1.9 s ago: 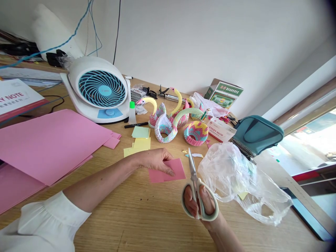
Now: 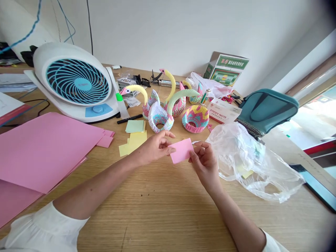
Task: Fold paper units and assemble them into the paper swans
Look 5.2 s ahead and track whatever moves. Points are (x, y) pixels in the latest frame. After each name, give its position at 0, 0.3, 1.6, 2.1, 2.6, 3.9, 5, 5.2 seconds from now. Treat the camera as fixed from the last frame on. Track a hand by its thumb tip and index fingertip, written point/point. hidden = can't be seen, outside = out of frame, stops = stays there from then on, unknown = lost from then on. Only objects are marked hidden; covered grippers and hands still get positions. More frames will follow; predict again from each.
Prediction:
small pink paper rectangle: (181, 150) (186, 147) (178, 159) (180, 166) (177, 160) (185, 156) (178, 169) (178, 168)
left hand: (177, 149)/(175, 140) (176, 144)/(181, 134) (186, 155)/(180, 156) (187, 160)/(177, 162) (184, 153)/(175, 155) (180, 152)/(179, 152) (172, 174)/(171, 177) (172, 174)/(172, 175)
right hand: (191, 152)/(194, 149) (194, 150)/(195, 149) (190, 158)/(186, 156) (193, 156)/(197, 163) (183, 162)/(184, 167) (190, 159)/(191, 162) (185, 175)/(184, 176) (185, 174)/(184, 176)

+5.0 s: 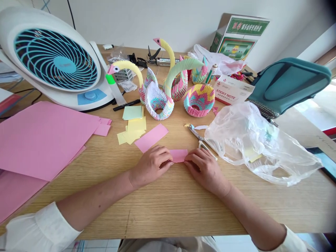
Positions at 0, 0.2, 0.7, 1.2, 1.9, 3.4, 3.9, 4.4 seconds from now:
left hand: (172, 161)/(172, 163) (173, 160)/(172, 162) (173, 158)/(171, 162) (174, 159)/(173, 157) (179, 164)/(177, 157) (181, 158)/(179, 155) (181, 159)/(180, 159) (182, 161)/(180, 161)
right hand: (186, 161)/(185, 162) (187, 160)/(185, 162) (185, 159)/(185, 162) (191, 160)/(186, 160) (200, 159)/(193, 155) (189, 157)/(193, 150) (187, 160)/(191, 151) (187, 160)/(191, 152)

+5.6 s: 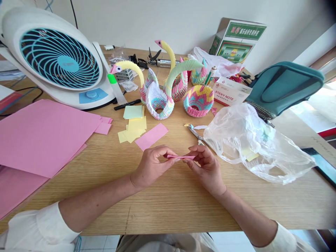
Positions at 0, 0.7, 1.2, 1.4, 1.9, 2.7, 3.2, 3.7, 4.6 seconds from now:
small pink paper rectangle: (181, 157) (181, 160) (178, 162) (178, 163) (178, 166) (180, 152) (181, 165) (180, 149) (180, 148)
left hand: (179, 159)/(177, 160) (170, 159)/(182, 157) (177, 158)/(177, 161) (176, 159)/(177, 160) (176, 161)/(176, 165) (177, 155)/(169, 161) (188, 153)/(181, 155) (177, 139)/(171, 145) (180, 144)/(170, 151)
right hand: (185, 160)/(189, 151) (185, 156)/(189, 163) (182, 158)/(180, 161) (181, 158)/(180, 161) (181, 159)/(183, 164) (189, 152)/(185, 155) (179, 163)/(183, 167) (182, 156)/(184, 162) (181, 157)/(185, 164)

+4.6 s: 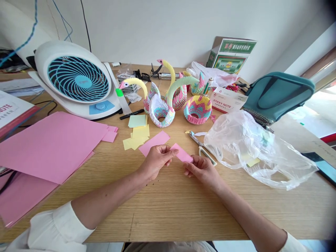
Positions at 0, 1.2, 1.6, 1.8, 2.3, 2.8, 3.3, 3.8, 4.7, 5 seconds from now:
small pink paper rectangle: (182, 154) (185, 157) (185, 157) (185, 157) (186, 159) (184, 154) (181, 153) (181, 155) (174, 146) (176, 137)
left hand: (181, 150)/(172, 157) (185, 155)/(177, 162) (188, 159)/(184, 162) (186, 158)/(180, 162) (184, 156)/(178, 161) (181, 149)/(175, 154) (178, 146)/(171, 152) (183, 153)/(178, 162) (176, 149)/(171, 150) (179, 140)/(174, 141)
right hand: (183, 162)/(187, 169) (182, 163)/(184, 168) (183, 163)/(184, 168) (183, 163)/(185, 169) (183, 163)/(185, 169) (184, 162)/(188, 167) (185, 163)/(187, 166) (184, 163)/(188, 170) (209, 157)/(207, 154) (204, 156)/(199, 151)

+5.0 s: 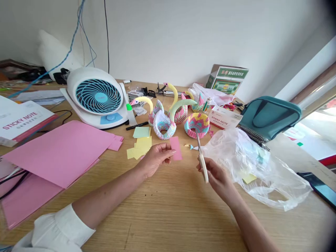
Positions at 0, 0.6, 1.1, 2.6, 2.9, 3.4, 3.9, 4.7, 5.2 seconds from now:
white-handled scissors: (202, 157) (189, 172) stops
small pink paper rectangle: (176, 148) (180, 142) (180, 143) (180, 144) (181, 145) (183, 147) (181, 147) (181, 151) (182, 153)
left hand: (178, 151)/(174, 153) (185, 143)/(181, 146) (184, 145)/(181, 147) (184, 145)/(180, 148) (185, 146)/(184, 148) (187, 148)/(184, 151) (186, 145)/(184, 147) (185, 146)/(182, 149) (185, 148)/(182, 152)
right hand: (201, 168)/(197, 163) (190, 181)/(180, 181) (188, 179)/(184, 185) (187, 178)/(188, 188) stops

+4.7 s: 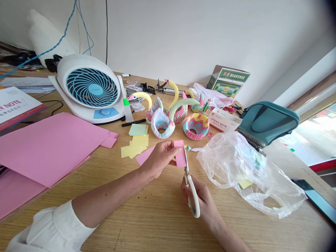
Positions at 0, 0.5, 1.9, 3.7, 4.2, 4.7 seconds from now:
white-handled scissors: (188, 177) (189, 177) (194, 167) (202, 167) stops
small pink paper rectangle: (180, 153) (181, 155) (177, 151) (164, 162) stops
left hand: (184, 149)/(180, 151) (185, 151)/(181, 155) (181, 146)/(178, 148) (167, 156)/(161, 162) (166, 156)/(162, 160) (165, 156)/(161, 158)
right hand: (184, 184)/(185, 195) (184, 184)/(184, 193) (194, 175)/(196, 181) (221, 112)/(222, 116) (233, 104)/(232, 107) (184, 165)/(179, 159)

